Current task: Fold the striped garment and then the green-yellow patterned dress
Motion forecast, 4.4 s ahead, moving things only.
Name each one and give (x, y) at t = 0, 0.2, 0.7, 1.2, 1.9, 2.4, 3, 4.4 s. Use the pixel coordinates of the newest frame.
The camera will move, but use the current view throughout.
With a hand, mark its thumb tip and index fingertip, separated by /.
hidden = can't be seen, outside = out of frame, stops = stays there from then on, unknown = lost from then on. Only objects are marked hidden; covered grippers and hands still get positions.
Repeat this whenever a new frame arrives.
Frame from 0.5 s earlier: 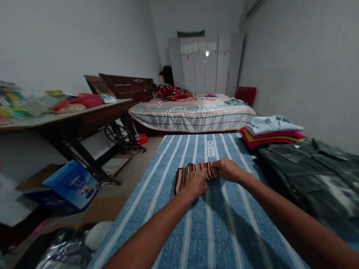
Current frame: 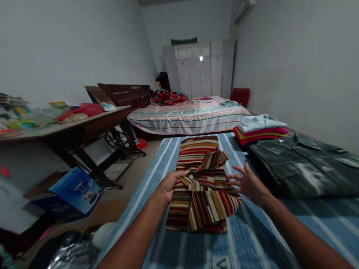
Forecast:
red and brown striped shirt: (201, 185) (210, 226) (216, 239) (223, 231) (221, 223) (218, 226) (216, 222) (217, 225)
right hand: (242, 164)/(230, 168) (235, 195)/(220, 202) (242, 242)/(231, 213) (244, 218)/(231, 200) (242, 199)/(236, 182) (244, 217)/(242, 208) (237, 221)/(237, 210) (231, 225)/(228, 222)

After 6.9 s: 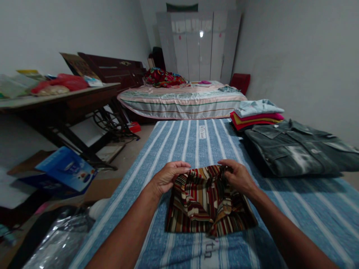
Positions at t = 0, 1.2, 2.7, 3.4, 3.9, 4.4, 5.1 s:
left hand: (190, 171)/(190, 167) (192, 176)/(191, 170) (184, 171)/(187, 172) (214, 175)/(217, 173) (215, 172)/(216, 176) (218, 173)/(216, 176) (220, 171)/(217, 172)
right hand: (226, 173)/(217, 164) (195, 178)/(192, 178) (223, 174)/(217, 168) (228, 171)/(223, 166) (231, 176)/(228, 177) (229, 174)/(228, 174) (232, 184)/(229, 177)

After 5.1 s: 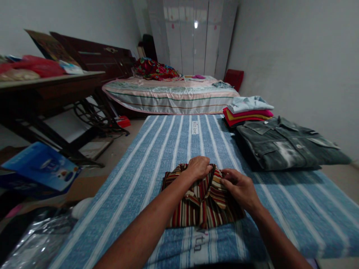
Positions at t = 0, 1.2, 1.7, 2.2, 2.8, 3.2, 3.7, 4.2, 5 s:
red and brown striped shirt: (203, 197) (194, 198) (194, 199) (195, 199) (203, 200) (201, 200) (198, 197) stops
left hand: (211, 167)/(208, 168) (181, 167)/(182, 168) (180, 170)/(183, 166) (182, 170)/(184, 167) (200, 194)/(200, 195) (197, 190)/(203, 185) (197, 217)/(202, 211) (164, 189)/(164, 186) (168, 189)/(165, 188)
right hand: (222, 180)/(219, 173) (217, 193)/(215, 183) (225, 194)/(214, 189) (214, 192)/(203, 188) (219, 191)/(211, 192) (209, 191)/(202, 188) (209, 190)/(203, 187) (222, 184)/(226, 172) (229, 186)/(231, 181)

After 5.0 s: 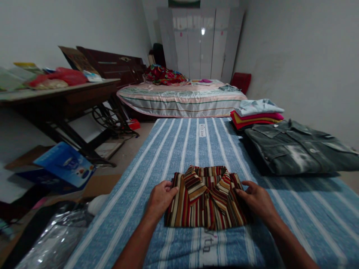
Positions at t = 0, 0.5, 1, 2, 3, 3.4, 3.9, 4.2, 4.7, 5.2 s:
left hand: (178, 188)/(175, 187) (178, 189)/(175, 185) (183, 192)/(181, 192) (185, 195)/(183, 191) (185, 187)/(185, 182) (187, 195)/(188, 189) (183, 205)/(186, 195) (182, 193)/(183, 184) (181, 183)/(179, 176) (180, 181)/(178, 172)

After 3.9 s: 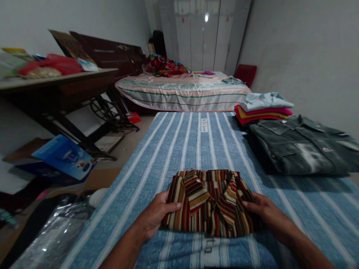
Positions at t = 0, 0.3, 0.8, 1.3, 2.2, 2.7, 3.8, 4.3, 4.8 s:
red and brown striped shirt: (210, 203) (209, 204) (208, 199) (208, 199) (210, 198) (208, 198) (209, 201) (209, 197) (206, 195)
left hand: (184, 205)/(187, 193) (182, 192)/(184, 182) (182, 181)/(179, 173) (180, 178)/(178, 169) (177, 176)/(178, 171) (188, 193)/(188, 180) (201, 210)/(195, 191) (204, 215)/(205, 201) (202, 211)/(202, 196)
right hand: (241, 202)/(233, 195) (239, 197)/(233, 191) (238, 187)/(235, 179) (238, 185)/(237, 179) (243, 179)/(242, 174) (227, 189)/(225, 180) (208, 166)/(210, 168) (230, 205)/(224, 200) (215, 193)/(212, 195)

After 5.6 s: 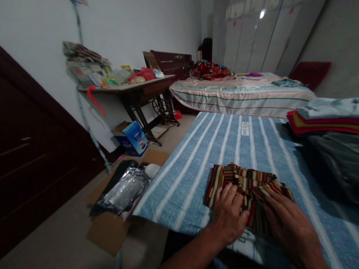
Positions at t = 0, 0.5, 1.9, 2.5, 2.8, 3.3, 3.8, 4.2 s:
red and brown striped shirt: (250, 196) (249, 195) (275, 164) outside outside outside stops
left hand: (249, 214)/(245, 199) (221, 183)/(220, 176) (252, 155)/(242, 147) outside/(358, 139) (355, 148)/(352, 145) (342, 168)/(333, 164) (277, 176)/(272, 173) (273, 180)/(271, 176)
right hand: (267, 210)/(264, 199) (283, 201)/(289, 192) (322, 167)/(312, 166) outside outside outside (294, 208)/(289, 208) (293, 208)/(288, 208)

